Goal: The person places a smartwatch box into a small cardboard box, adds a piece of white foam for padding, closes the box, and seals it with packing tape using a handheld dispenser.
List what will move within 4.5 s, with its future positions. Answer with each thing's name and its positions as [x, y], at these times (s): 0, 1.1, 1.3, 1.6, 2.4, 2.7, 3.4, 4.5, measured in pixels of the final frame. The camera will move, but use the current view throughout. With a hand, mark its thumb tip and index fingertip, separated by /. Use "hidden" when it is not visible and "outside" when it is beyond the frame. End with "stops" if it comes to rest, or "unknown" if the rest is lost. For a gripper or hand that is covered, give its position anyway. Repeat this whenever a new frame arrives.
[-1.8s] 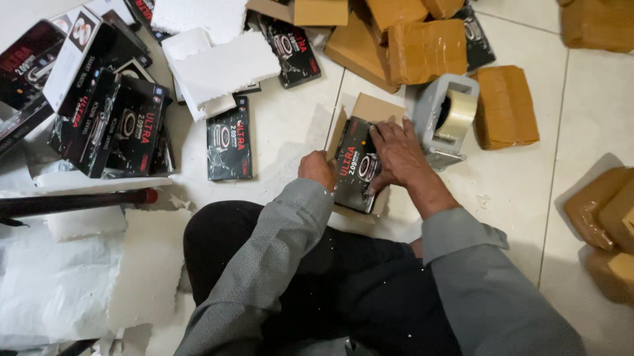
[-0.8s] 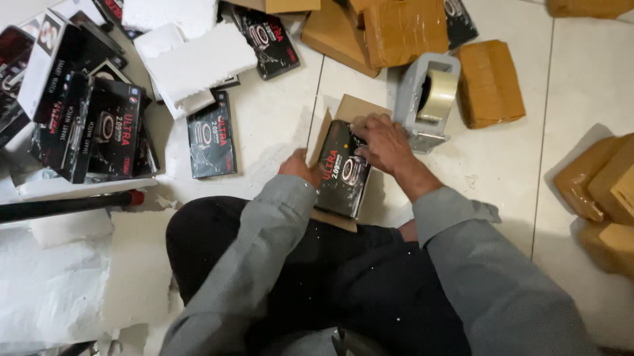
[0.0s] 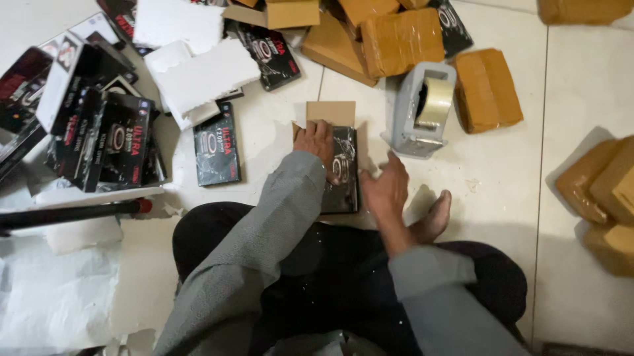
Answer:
black ULTRA smartwatch box: [337, 170] [342, 165] [337, 164] [331, 157] [331, 155] [324, 151] [325, 150] [316, 147]
small cardboard box with flaps: [332, 165] [336, 164] [337, 164] [331, 158] [333, 151] [327, 154] [324, 153] [321, 153]
left hand: [335, 185]/[324, 123] [327, 163]/[296, 138] [334, 187]/[327, 140] [330, 183]/[335, 147] [350, 183]/[357, 132] [337, 184]/[339, 133] [349, 189]/[364, 162] [335, 185]/[331, 153]
right hand: [363, 172]/[393, 151] [373, 184]/[386, 195] [368, 182]/[377, 195] [368, 180]/[379, 190] [381, 171]/[375, 181] [360, 176]/[369, 174] [373, 169]/[368, 169] [350, 169]/[374, 170]

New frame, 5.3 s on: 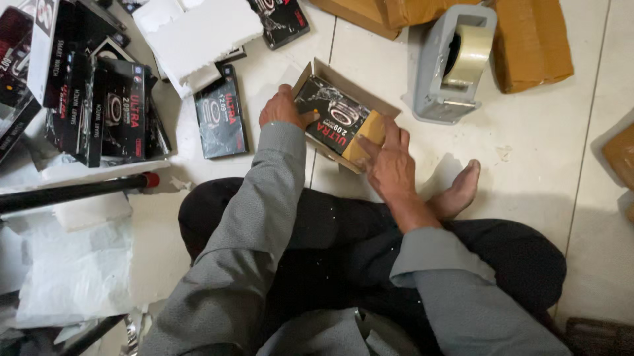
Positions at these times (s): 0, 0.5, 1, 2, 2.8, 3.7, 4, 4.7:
black ULTRA smartwatch box: [334, 116] [338, 120] [341, 121] [342, 124] [340, 120] [342, 123] [346, 120] hidden
small cardboard box with flaps: [340, 118] [339, 124] [344, 126] [335, 128] [324, 123] stops
left hand: [317, 118]/[290, 92] [310, 109]/[287, 104] [305, 115]/[297, 90] [351, 169]/[331, 95] [341, 166]/[335, 95] [342, 161]/[336, 92] [342, 161]/[337, 103] [344, 159]/[340, 112]
right hand: [362, 162]/[358, 138] [363, 167]/[359, 136] [359, 164]/[356, 126] [369, 133]/[376, 104] [345, 126]/[355, 98] [345, 108]/[344, 97] [356, 99]/[360, 100] [336, 108]/[336, 78]

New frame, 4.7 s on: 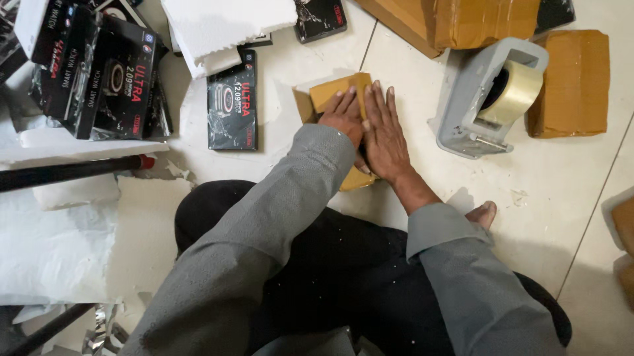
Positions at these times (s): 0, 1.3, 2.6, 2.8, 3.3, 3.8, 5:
small cardboard box with flaps: [349, 132] [359, 134] [395, 171] [397, 246] [351, 331] [354, 333] [351, 327]
left hand: [359, 174]/[362, 123] [368, 136]/[353, 100] [391, 213]/[384, 132] [381, 293]/[410, 208] [353, 346]/[398, 296] outside/[383, 289] outside/[407, 305]
right hand: [363, 121]/[368, 87] [371, 145]/[378, 113] [390, 165]/[436, 154] [417, 250]/[476, 193] outside/[402, 293] outside/[405, 304] outside/[412, 305]

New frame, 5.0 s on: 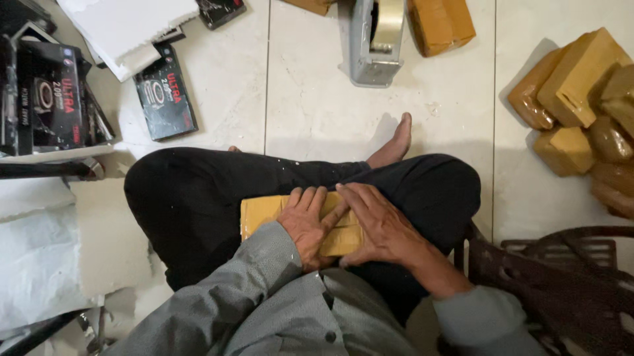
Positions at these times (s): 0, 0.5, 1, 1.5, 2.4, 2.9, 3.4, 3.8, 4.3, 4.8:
small cardboard box with flaps: [304, 226] [303, 225] [303, 223] [307, 198] [294, 224] [275, 206] [275, 209] [276, 196] [267, 196] [246, 157]
left hand: [334, 259]/[345, 196] [341, 256]/[333, 188] [340, 254]/[324, 180] [333, 181]/[313, 143] [299, 192]/[311, 186] [244, 172]/[280, 157] [239, 177]/[266, 157] [241, 167]/[261, 145] [224, 160]/[258, 141] [170, 117]/[207, 95]
right hand: [348, 265]/[343, 188] [345, 261]/[340, 184] [343, 259]/[342, 184] [392, 229]/[382, 161] [293, 178]/[288, 155] [274, 255]/[304, 172] [230, 203]/[244, 131] [240, 149]/[242, 94] [270, 278]/[246, 237] [307, 194]/[296, 143]

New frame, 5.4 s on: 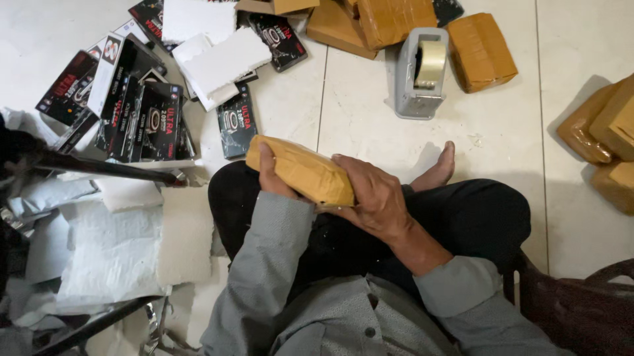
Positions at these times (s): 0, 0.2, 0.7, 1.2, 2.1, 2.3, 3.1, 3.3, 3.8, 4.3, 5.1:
small cardboard box with flaps: [301, 173] [306, 172] [358, 114] [342, 145] [343, 138] [345, 137] [344, 136] [342, 137] [340, 135] stops
left hand: [260, 148]/[290, 142] [272, 146]/[299, 143] [394, 130]/[369, 72] [363, 166]/[358, 116] [366, 168]/[360, 112] [360, 163]/[342, 109] [357, 162]/[352, 115] [357, 162]/[362, 118] [366, 160]/[363, 113] [369, 156]/[366, 113] [364, 152]/[360, 108]
right hand: [317, 208]/[337, 154] [325, 216]/[351, 154] [390, 190]/[407, 163] [379, 140]/[390, 131] [367, 123]/[382, 111] [369, 124]/[382, 116] [385, 116]/[377, 114] [380, 119]/[376, 114] [381, 119]/[379, 111] [379, 141]/[385, 136] [394, 104]/[443, 93]

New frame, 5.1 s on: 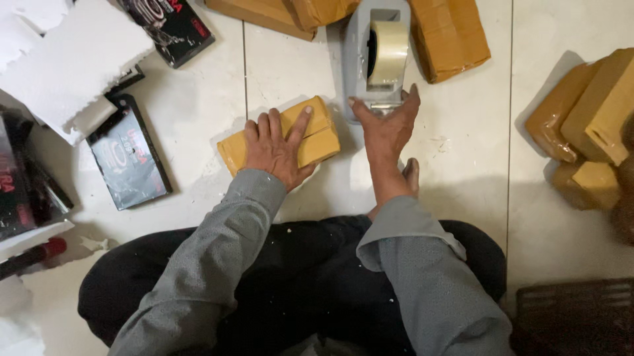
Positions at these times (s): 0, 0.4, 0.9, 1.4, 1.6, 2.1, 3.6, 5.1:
small cardboard box with flaps: [279, 142] [279, 137] [273, 150] [283, 173] [299, 180] [309, 187] [310, 172] [313, 170]
gray tape dispenser: [378, 60] [372, 62] [375, 72] [357, 86] [350, 86] [303, 92] [304, 74] [304, 74]
left hand: [314, 169]/[305, 109] [316, 161]/[296, 100] [301, 186]/[291, 116] [294, 212]/[320, 148] [302, 215]/[339, 159] [319, 213]/[338, 162] [317, 214]/[322, 145] [323, 205]/[333, 145]
right hand: [352, 103]/[415, 87] [341, 110]/[385, 101] [364, 128]/[375, 111] [370, 144]/[372, 126] [365, 143]/[369, 124] [329, 147]/[329, 127] [346, 196]/[339, 135] [312, 101]/[323, 107]

